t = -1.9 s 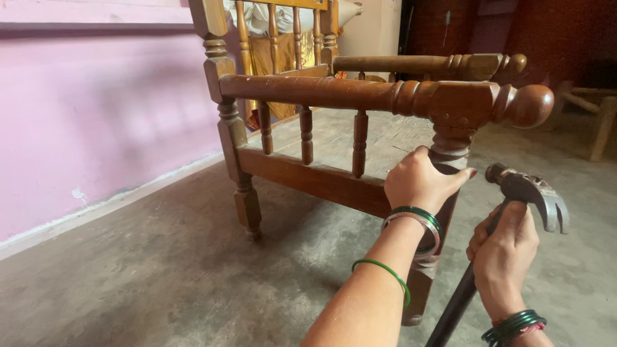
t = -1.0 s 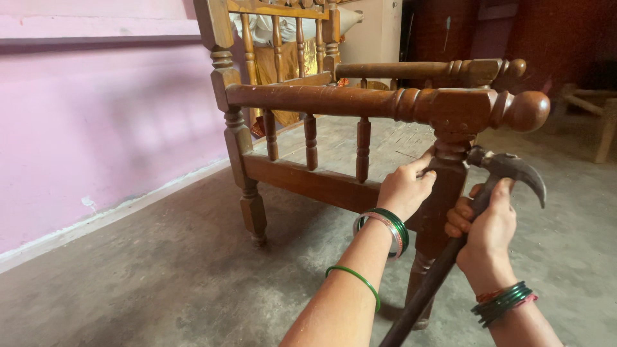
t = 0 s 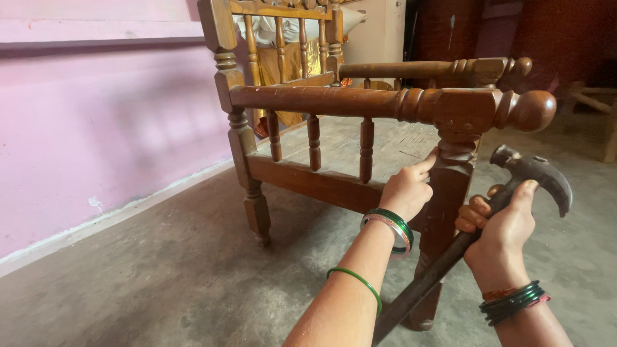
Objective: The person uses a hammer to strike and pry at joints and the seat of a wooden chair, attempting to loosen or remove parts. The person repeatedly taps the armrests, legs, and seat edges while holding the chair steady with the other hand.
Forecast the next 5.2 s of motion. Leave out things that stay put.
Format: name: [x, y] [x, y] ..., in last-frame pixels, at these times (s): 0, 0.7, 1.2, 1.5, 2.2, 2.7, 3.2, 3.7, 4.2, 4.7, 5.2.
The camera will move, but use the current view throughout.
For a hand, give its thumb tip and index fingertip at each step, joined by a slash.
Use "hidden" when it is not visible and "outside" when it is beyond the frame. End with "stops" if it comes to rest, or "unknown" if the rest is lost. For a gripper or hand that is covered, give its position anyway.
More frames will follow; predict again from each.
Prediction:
claw hammer: [496, 202] [486, 204] [500, 202] [495, 203] [487, 199] [517, 179] [514, 145] [487, 150] [471, 147] [470, 138] [472, 144]
left hand: [424, 191]/[433, 153] [425, 192]/[431, 151] [425, 192]/[433, 149] [426, 193]/[433, 148] [422, 195]/[431, 150] [448, 108]/[420, 75] [434, 156]/[422, 93] [420, 125]/[352, 84] [409, 128]/[343, 78] [409, 122]/[344, 69] [407, 128]/[339, 73]
right hand: [540, 183]/[494, 193] [519, 176]/[483, 195] [539, 178]/[497, 193] [534, 180]/[491, 195] [514, 170]/[481, 194] [509, 152]/[504, 166] [496, 141]/[524, 75] [464, 148]/[486, 92] [459, 141]/[485, 90] [441, 121]/[485, 82] [455, 142]/[483, 92]

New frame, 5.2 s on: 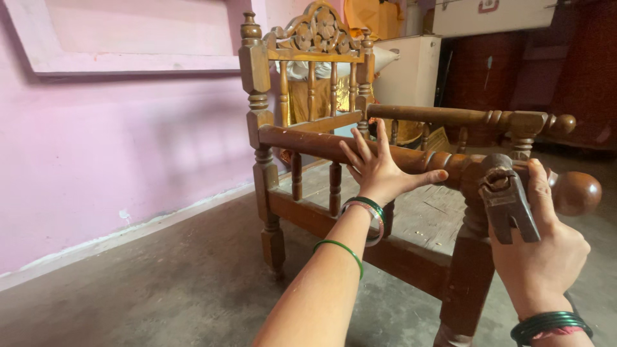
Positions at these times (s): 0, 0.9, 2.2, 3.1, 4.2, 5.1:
claw hammer: [521, 212] [537, 233] [546, 221] [494, 245] [472, 252] [460, 262]
carved wooden chair: [384, 193] [368, 187] [383, 193] [394, 203] [389, 207] [389, 207]
left hand: [444, 181]/[374, 119] [482, 186]/[409, 170] [458, 189]/[434, 197] [428, 241]/[364, 210] [443, 289]/[424, 242] [417, 287]/[405, 252]
right hand: [500, 206]/[535, 157] [501, 210]/outside [495, 195]/[546, 171] [444, 218]/[450, 195] [443, 235]/[445, 239] [454, 240]/[450, 249]

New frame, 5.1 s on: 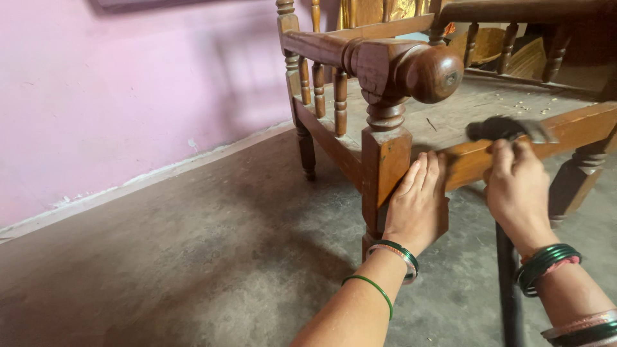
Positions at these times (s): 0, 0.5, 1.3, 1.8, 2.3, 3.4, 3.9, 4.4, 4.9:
claw hammer: [503, 169] [489, 174] [504, 171] [507, 174] [526, 174] [544, 158] [523, 161] [519, 135] [491, 128]
carved wooden chair: [424, 108] [424, 108] [424, 108] [424, 108] [424, 108] [452, 105] [451, 109] [436, 106] [434, 104]
left hand: [444, 196]/[435, 157] [449, 198]/[435, 154] [454, 199]/[437, 152] [457, 199]/[439, 151] [460, 209]/[448, 149] [468, 172]/[488, 131] [453, 181]/[476, 150] [434, 197]/[435, 153] [456, 177]/[408, 124]
right hand: [500, 141]/[495, 155] [481, 148]/[476, 159] [484, 143]/[488, 161] [497, 142]/[495, 156] [528, 142]/[512, 165] [502, 136]/[535, 150] [496, 137]/[519, 139] [506, 120]/[516, 123] [474, 128]/[482, 128]

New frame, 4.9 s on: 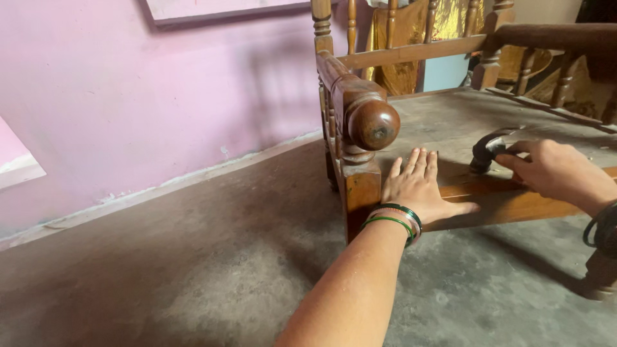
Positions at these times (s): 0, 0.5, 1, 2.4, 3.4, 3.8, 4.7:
claw hammer: [523, 160] [493, 154] [505, 158] outside outside outside outside
left hand: [475, 210]/[429, 149] [477, 208]/[427, 147] [475, 204]/[426, 152] [557, 200]/[503, 143] outside/[563, 145] outside/[571, 145] outside/[571, 145]
right hand: [502, 159]/[512, 159] [474, 152]/[480, 149] [489, 156]/[498, 152] [602, 142]/[606, 136] outside outside outside

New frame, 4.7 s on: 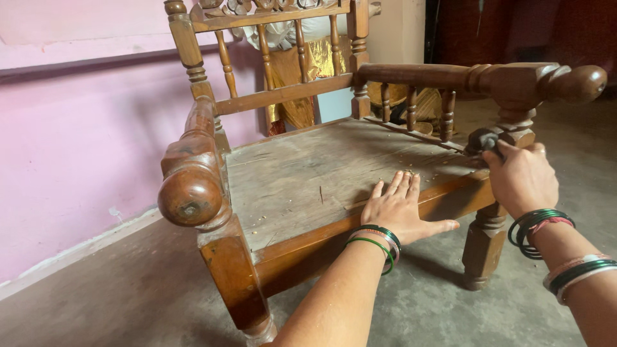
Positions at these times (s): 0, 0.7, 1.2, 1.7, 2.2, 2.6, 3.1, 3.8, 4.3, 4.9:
claw hammer: [499, 156] [487, 166] [470, 166] [451, 172] [444, 179] [443, 178] [403, 179] [372, 194] [379, 192] [397, 190]
left hand: [457, 228]/[411, 173] [455, 228]/[411, 174] [457, 228]/[411, 172] [422, 206]/[380, 180] [402, 205]/[368, 184] [412, 221]/[374, 193] [368, 232]/[312, 186] [358, 236]/[301, 202] [358, 238]/[301, 209] [354, 242]/[300, 207]
right hand: [486, 156]/[495, 145] [470, 164]/[483, 152] [455, 170]/[465, 163] [438, 174]/[447, 164] [432, 182]/[444, 175] [430, 182]/[441, 176] [390, 183]/[400, 176] [361, 198]/[369, 189] [371, 197]/[378, 189] [387, 193]/[396, 182]

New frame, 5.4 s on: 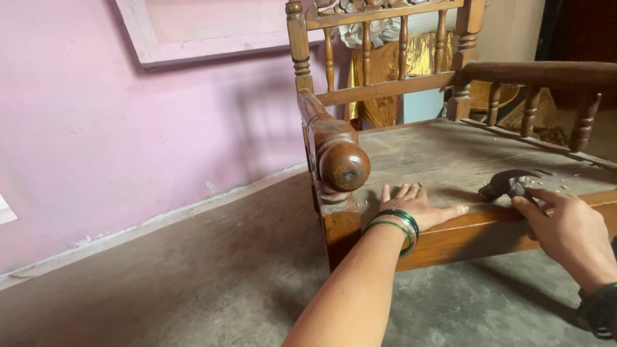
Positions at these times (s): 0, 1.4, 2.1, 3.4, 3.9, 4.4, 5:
claw hammer: [528, 199] [540, 193] [537, 197] [541, 196] [577, 201] [607, 202] outside
left hand: [467, 213]/[421, 186] [448, 207]/[448, 203] [474, 212]/[471, 207] [481, 242]/[430, 191] [497, 252]/[449, 196] [538, 274]/[488, 196] [541, 248]/[526, 203]
right hand: [516, 201]/[530, 194] [529, 196]/[543, 190] [526, 200]/[541, 197] [526, 197]/[540, 185] [563, 203]/[576, 192] [587, 203]/[603, 191] outside

